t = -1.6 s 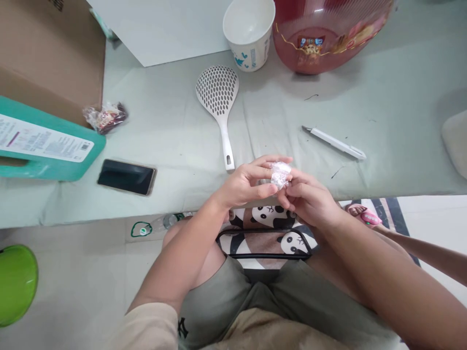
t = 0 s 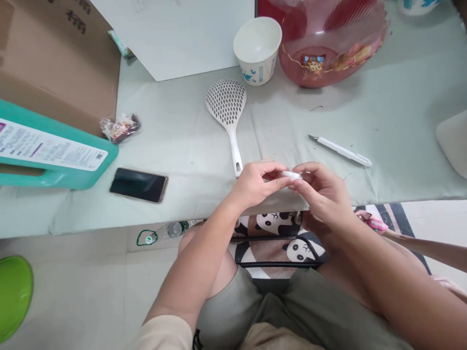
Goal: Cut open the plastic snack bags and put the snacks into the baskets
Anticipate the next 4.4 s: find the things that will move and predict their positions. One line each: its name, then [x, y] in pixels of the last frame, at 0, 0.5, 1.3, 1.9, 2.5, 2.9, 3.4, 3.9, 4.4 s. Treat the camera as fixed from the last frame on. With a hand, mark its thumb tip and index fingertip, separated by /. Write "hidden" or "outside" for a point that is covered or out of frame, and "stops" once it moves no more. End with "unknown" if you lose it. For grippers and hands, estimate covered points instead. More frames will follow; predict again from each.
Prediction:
small wad of clear plastic: [291, 176] [267, 143] hidden hidden hidden hidden hidden hidden hidden
clear plastic snack bag: [117, 128] [117, 128] [117, 128] [121, 135] [163, 118] [250, 150] [267, 154] [268, 151] [276, 144]
cream and brown snack packets: [123, 128] [123, 128] [123, 128] [125, 135] [175, 129] [251, 153] [267, 156] [268, 151] [276, 148]
left hand: [301, 182]/[293, 179] [249, 135]/[245, 137] [166, 136]/[172, 134] [132, 159]/[123, 162] [132, 145]/[139, 151] [227, 139]/[240, 137] [267, 142]/[254, 142] [273, 148]/[260, 141] [291, 173]/[278, 145]
right hand: [288, 180]/[289, 177] [262, 142]/[274, 143] [190, 115]/[195, 122] [137, 137]/[123, 130] [193, 146]/[185, 132] [263, 170]/[267, 157] [281, 178]/[281, 154] [274, 175]/[271, 173] [280, 159]/[294, 160]

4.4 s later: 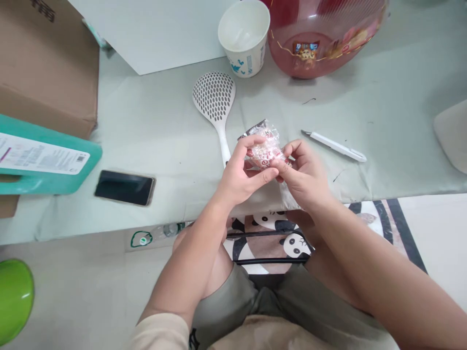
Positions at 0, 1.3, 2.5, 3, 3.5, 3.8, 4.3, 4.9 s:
clear plastic snack bag: [263, 144] [279, 146] [261, 140] [242, 131] [256, 138] [264, 142] [266, 143] [297, 161]
cream and brown snack packets: [263, 148] [279, 147] [261, 139] [246, 138] [257, 141] [264, 142] [265, 148] [280, 176]
white utility knife: [334, 146] [301, 175] [277, 168] [265, 169] [280, 160] [283, 162] [317, 142] [323, 147]
left hand: [280, 174]/[266, 144] [287, 169]/[274, 150] [264, 155]/[261, 150] [239, 145]/[237, 130] unknown
right hand: [268, 159]/[284, 159] [290, 164]/[293, 164] [269, 170]/[270, 188] [261, 177]/[265, 193] [275, 168]/[271, 185] [285, 163]/[274, 180] [324, 143]/[319, 135] [318, 140]/[313, 150]

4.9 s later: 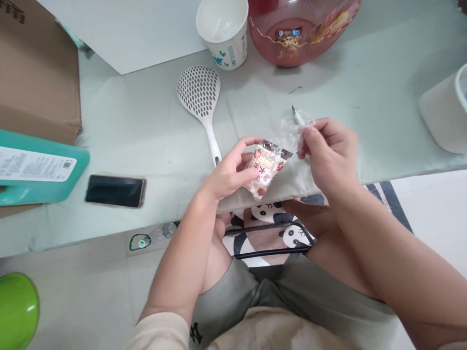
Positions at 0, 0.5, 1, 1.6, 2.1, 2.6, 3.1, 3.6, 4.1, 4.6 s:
clear plastic snack bag: [281, 151] [248, 121] [241, 122] [236, 124] [228, 137] [271, 138] [273, 139] [267, 141] [262, 138] [271, 140]
cream and brown snack packets: [266, 167] [250, 148] [245, 146] [242, 145] [236, 148] [271, 155] [273, 148] [270, 151] stops
left hand: [263, 175]/[264, 143] [253, 135]/[248, 136] [244, 134]/[243, 135] [239, 129]/[237, 134] [218, 123]/[225, 137] [261, 146]/[251, 136] [263, 152]/[264, 157] [266, 151]/[256, 152] [257, 147]/[259, 155] [259, 147]/[251, 145]
right hand: [301, 128]/[298, 139] [258, 169]/[258, 159] [260, 167]/[257, 171] [259, 170]/[257, 177] [259, 184]/[260, 186] [269, 157]/[272, 143] [269, 150]/[273, 141] [264, 154]/[272, 145] [262, 157]/[268, 150] [272, 145]/[274, 144]

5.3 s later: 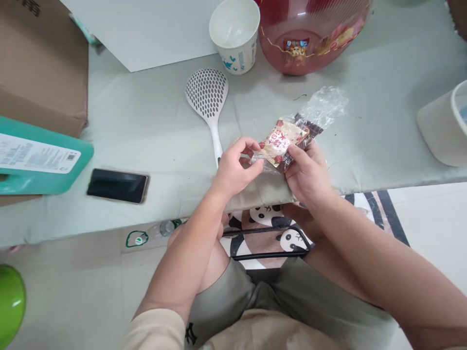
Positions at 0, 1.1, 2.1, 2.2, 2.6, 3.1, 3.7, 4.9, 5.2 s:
clear plastic snack bag: [298, 129] [290, 133] [262, 152] [264, 153] [254, 163] [252, 155] [253, 151] [245, 162] [249, 162]
cream and brown snack packets: [287, 141] [282, 148] [279, 155] [278, 156] [273, 161] [268, 168] [273, 164] [264, 168] [264, 168]
left hand: [260, 160]/[259, 152] [261, 158]/[262, 150] [239, 136]/[232, 137] [260, 151]/[245, 139] [223, 128]/[225, 141] [235, 132]/[233, 142] [242, 132]/[242, 146] [223, 148]/[232, 136] [213, 149]/[225, 137]
right hand: [287, 142]/[291, 134] [279, 151]/[284, 138] [278, 151]/[280, 133] [277, 155]/[277, 134] [275, 165]/[272, 136] [274, 172]/[266, 140] [276, 153]/[271, 138] [283, 157]/[270, 152] [290, 155]/[277, 145]

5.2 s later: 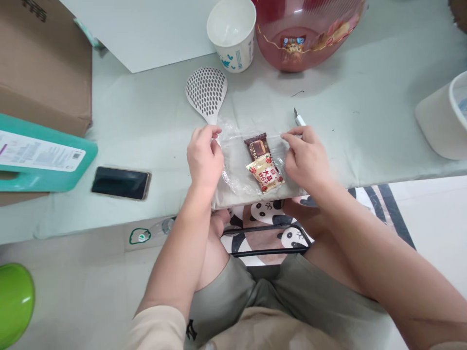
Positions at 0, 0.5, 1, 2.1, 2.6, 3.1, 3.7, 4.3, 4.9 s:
clear plastic snack bag: [247, 158] [249, 159] [240, 145] [272, 148] [275, 136] [271, 132] [256, 119] [277, 146] [275, 148]
cream and brown snack packets: [263, 165] [261, 160] [264, 158] [335, 124] [329, 72] [324, 22] [302, 36] stops
left hand: [211, 146]/[223, 134] [240, 151]/[252, 146] [241, 162]/[255, 138] [245, 154]/[255, 136] [283, 165]/[279, 153] [278, 171]/[279, 158] [258, 147]/[262, 149] [254, 161]/[250, 129] [244, 143]/[247, 140]
right hand: [287, 151]/[274, 141] [258, 175]/[265, 149] [259, 175]/[264, 141] [330, 116]/[360, 99] unknown

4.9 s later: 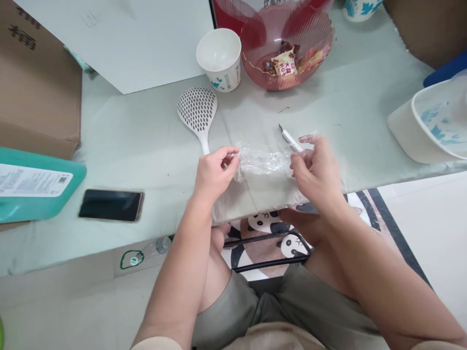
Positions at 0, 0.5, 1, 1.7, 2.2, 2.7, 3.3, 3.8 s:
clear plastic snack bag: [268, 162] [261, 159] [265, 166] [262, 167] [259, 171] [250, 171] [241, 159] [247, 154]
left hand: [237, 159]/[240, 156] [238, 150]/[225, 130] [233, 164]/[239, 164] [254, 168]/[250, 161] [236, 183]/[246, 159] [232, 158]/[231, 159] [214, 137]/[208, 142] [221, 141]/[221, 147]
right hand: [291, 156]/[295, 146] [290, 161]/[294, 144] [293, 170]/[301, 139] [280, 176]/[276, 179] [274, 170]/[278, 172] [276, 158]/[273, 158] [261, 173]/[265, 172] [271, 157]/[272, 158]

